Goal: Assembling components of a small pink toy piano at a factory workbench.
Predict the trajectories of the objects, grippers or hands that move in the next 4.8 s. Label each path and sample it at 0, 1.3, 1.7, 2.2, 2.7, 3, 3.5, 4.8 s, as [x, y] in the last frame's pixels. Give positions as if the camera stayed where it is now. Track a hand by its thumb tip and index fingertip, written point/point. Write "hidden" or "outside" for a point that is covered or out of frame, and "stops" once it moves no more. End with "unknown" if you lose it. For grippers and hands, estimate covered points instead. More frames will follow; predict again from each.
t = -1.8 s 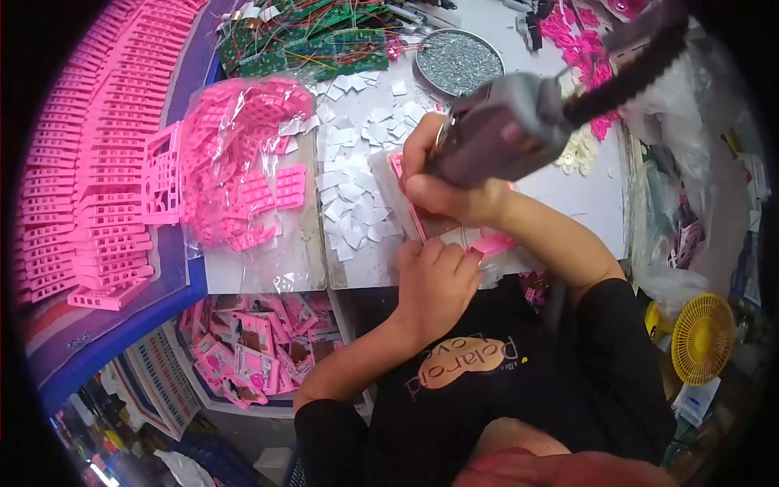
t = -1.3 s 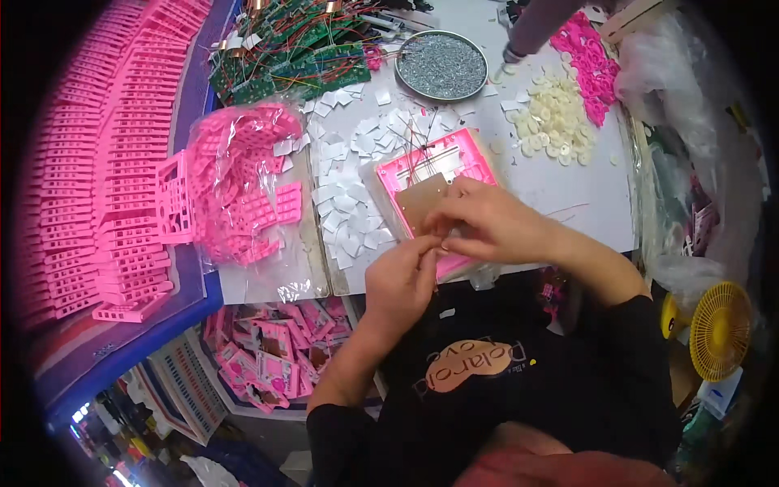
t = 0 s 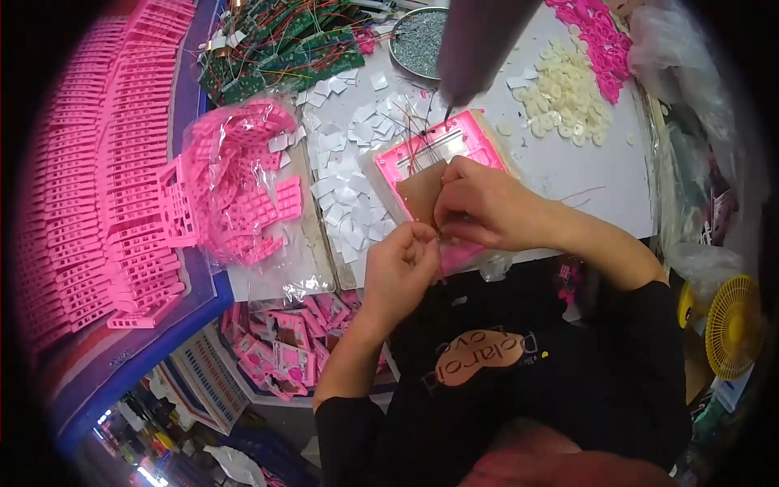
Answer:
left hand: [434, 242]/[434, 239] [444, 245]/[446, 247] [444, 246]/[446, 248] [442, 245]/[445, 246] [456, 251]/[454, 244] [451, 248]/[450, 244] [442, 240]/[443, 238] [427, 281]/[421, 271]
right hand: [452, 231]/[452, 221] [465, 261]/[461, 247] [466, 265]/[459, 252] [464, 257]/[459, 246] [464, 247]/[462, 236] [462, 245]/[463, 231] [464, 251]/[463, 238] [479, 260]/[452, 236]

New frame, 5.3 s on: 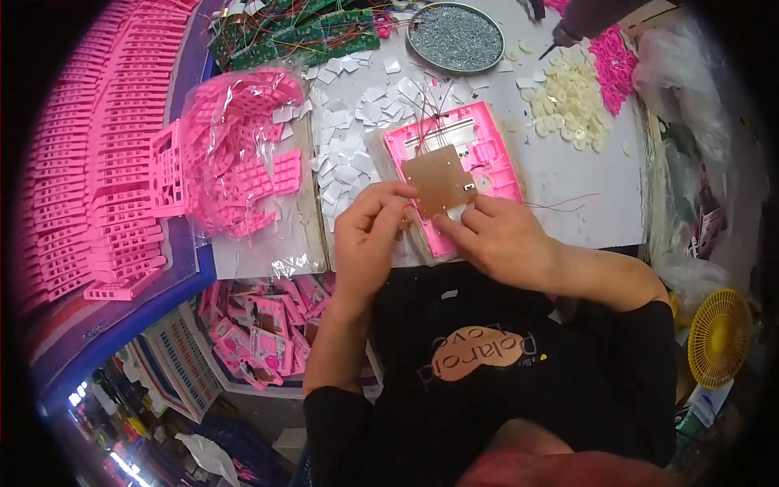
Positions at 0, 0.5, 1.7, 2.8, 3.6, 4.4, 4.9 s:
left hand: [395, 201]/[408, 216] [427, 238]/[436, 225] [416, 242]/[421, 228] [464, 257]/[495, 224] [418, 144]/[409, 139] [431, 136]/[428, 127] [430, 141]/[425, 138]
right hand: [470, 249]/[444, 223] [483, 234]/[459, 208] [489, 240]/[492, 230] [509, 240]/[505, 230] [445, 131]/[454, 132] [455, 130]/[440, 111] [466, 177]/[466, 164]

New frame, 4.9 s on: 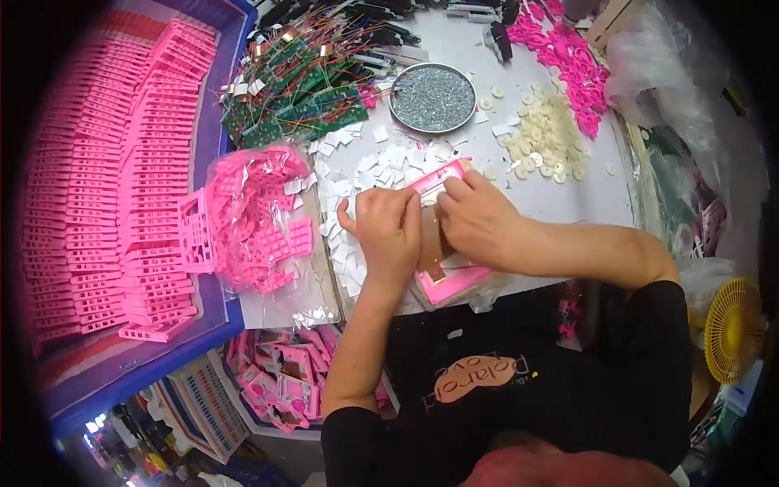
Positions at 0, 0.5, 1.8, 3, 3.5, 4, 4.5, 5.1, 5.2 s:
right hand: [456, 228]/[455, 216] [457, 217]/[459, 213] [454, 229]/[452, 224] [470, 230]/[461, 221] [468, 233]/[455, 222] [473, 237]/[459, 221] [478, 229]/[472, 223] [416, 202]/[412, 186] [416, 211]/[414, 197]

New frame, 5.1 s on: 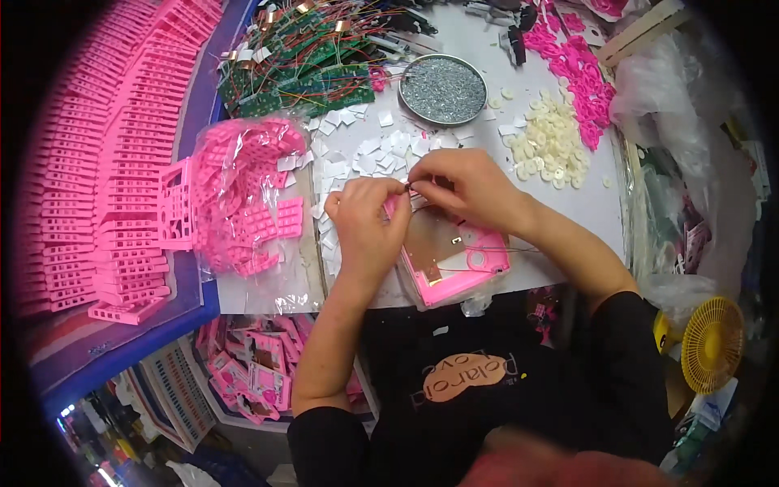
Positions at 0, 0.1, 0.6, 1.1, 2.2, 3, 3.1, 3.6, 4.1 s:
black and grey plastic mechanism: [514, 46] [514, 46] [514, 46] [510, 44] [436, 227] [423, 249] [425, 248] [424, 255] [448, 232]
left hand: [406, 198]/[403, 192] [407, 203]/[405, 197] [423, 219]/[425, 212] [415, 226]/[415, 222] [412, 225]/[413, 218] [420, 234]/[414, 226] [419, 236]/[409, 229] [415, 239]/[403, 232] [427, 96]/[418, 94]
right hand: [420, 190]/[417, 174] [420, 199]/[419, 186] [458, 229]/[437, 205] [519, 50]/[517, 33] [461, 241]/[438, 208] [453, 258]/[441, 238] [454, 259]/[440, 241] [448, 257]/[433, 234] [527, 161]/[554, 118]

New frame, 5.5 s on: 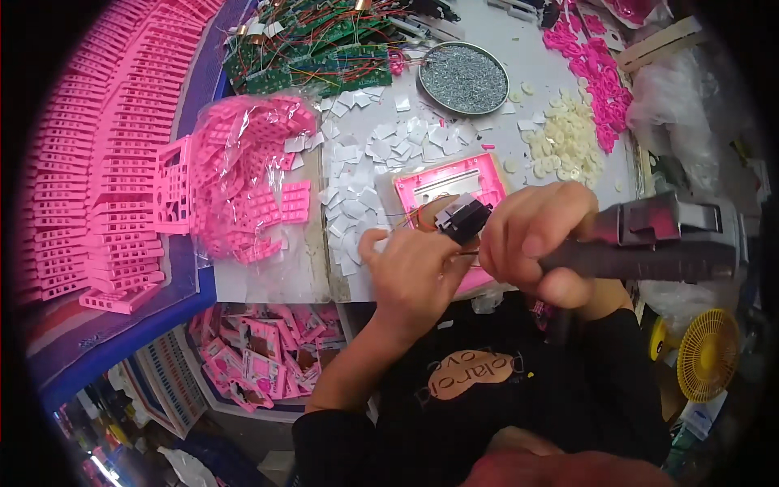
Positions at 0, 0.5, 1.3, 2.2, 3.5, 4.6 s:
grey electric screwdriver: [633, 246] [582, 221] [522, 275] hidden [682, 151] [567, 101]
black and grey plastic mechanism: [460, 222] [439, 233] [430, 239] [449, 183] hidden [458, 172]
left hand: [463, 257]/[454, 247] [441, 255]/[426, 230] [445, 257]/[429, 235] [447, 240]/[428, 192] [483, 195]/[482, 190] [452, 195]/[451, 183]
right hand: [547, 301]/[534, 246] [482, 258]/[474, 211] [448, 273]/[449, 253] [465, 173]/[471, 148] [559, 169]/[562, 115] [473, 129]/[484, 109]

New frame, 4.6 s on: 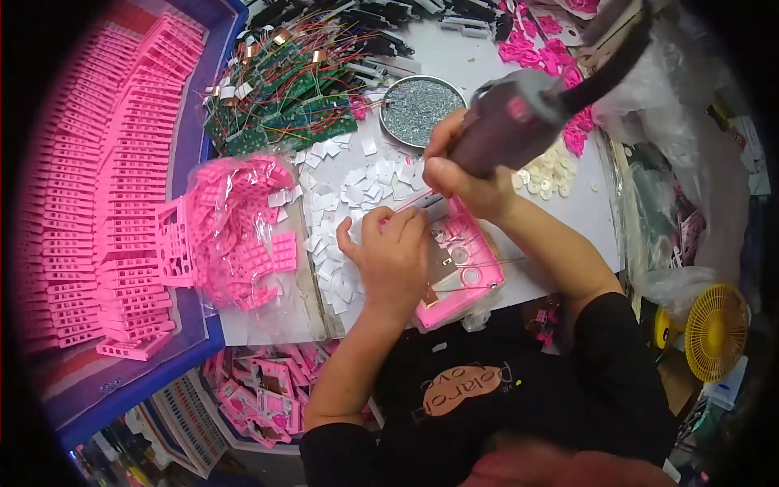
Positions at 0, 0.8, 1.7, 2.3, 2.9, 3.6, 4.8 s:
grey electric screwdriver: [505, 125] [522, 19] stops
pink toy casing with brown circuit board and wires: [446, 258] [264, 427] hidden hidden hidden hidden hidden
black and grey plastic mechanism: [428, 205] [233, 409] hidden hidden hidden hidden hidden
empty pink toy casing with cutouts: [174, 242] [174, 242] [174, 242] [180, 244] [258, 206] [377, 239] [433, 228]
pink cartoon-printed card: hidden hidden hidden hidden hidden [682, 211] [403, 262]
left hand: [426, 227]/[423, 216] [237, 414]/[223, 400] [467, 313]/[464, 277] [182, 243]/[163, 245] [229, 282]/[218, 252] [362, 277]/[278, 236] [408, 282]/[338, 248]
right hand: [428, 167]/[436, 146] [586, 115]/[586, 108] [464, 253]/[459, 246] [466, 238]/[455, 219] [489, 251]/[472, 206] [672, 213]/[684, 206] [453, 290]/[448, 233]

